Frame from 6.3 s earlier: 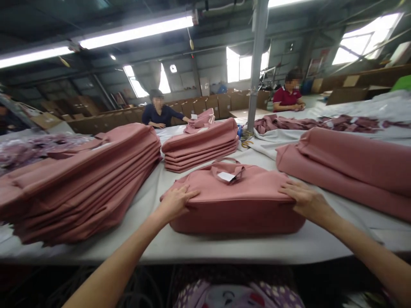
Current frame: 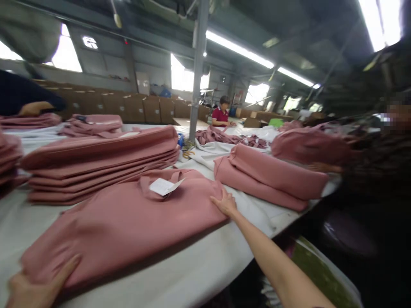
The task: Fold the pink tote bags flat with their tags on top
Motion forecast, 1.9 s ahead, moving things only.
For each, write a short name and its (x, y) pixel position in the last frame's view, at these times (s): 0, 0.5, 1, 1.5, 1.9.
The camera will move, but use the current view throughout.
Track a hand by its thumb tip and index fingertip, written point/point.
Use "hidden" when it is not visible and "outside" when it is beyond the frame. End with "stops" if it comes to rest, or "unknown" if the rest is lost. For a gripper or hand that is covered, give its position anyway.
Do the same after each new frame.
pink tote bag with tags: (135, 229) (161, 227) (133, 276) (165, 250) (151, 258)
right hand: (211, 197)/(224, 188) (221, 228)/(233, 210) (223, 227)/(217, 214) (214, 217)/(221, 198) (213, 225)/(218, 204)

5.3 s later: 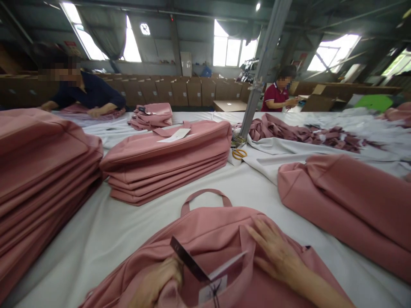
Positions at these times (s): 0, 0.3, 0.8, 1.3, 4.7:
pink tote bag with tags: (215, 274) (213, 266) (235, 269) (234, 269) (206, 281)
right hand: (259, 248)/(248, 226) (252, 252)/(237, 251) (260, 303)/outside (279, 252)/(257, 216) (269, 226)/(274, 231)

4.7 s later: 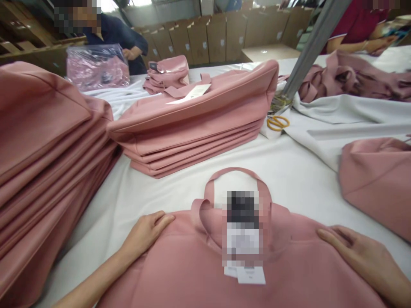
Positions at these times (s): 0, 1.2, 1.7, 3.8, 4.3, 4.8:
pink tote bag with tags: (228, 278) outside outside (227, 262) (224, 214) (262, 233)
left hand: (174, 215)/(164, 228) (199, 244)/(193, 216) (196, 244)/(193, 216) (197, 254)/(191, 218) (188, 222)/(195, 209) (238, 227)/(241, 202)
right hand: (322, 231)/(327, 236) (263, 261)/(260, 240) outside unknown

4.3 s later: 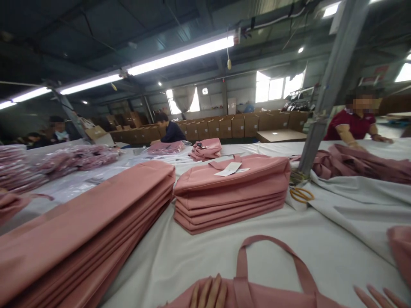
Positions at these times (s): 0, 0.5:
pink tote bag with tags: (257, 299) outside
left hand: (215, 302)/(223, 284) outside/(276, 278)

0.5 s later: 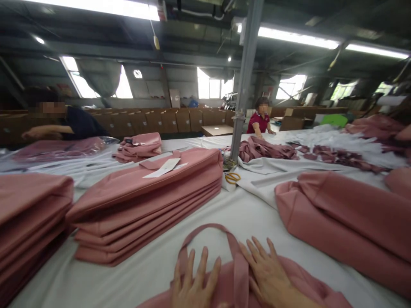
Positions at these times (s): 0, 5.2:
pink tote bag with tags: (241, 293) outside
left hand: (217, 297)/(215, 260) outside
right hand: (249, 268)/(239, 244) outside

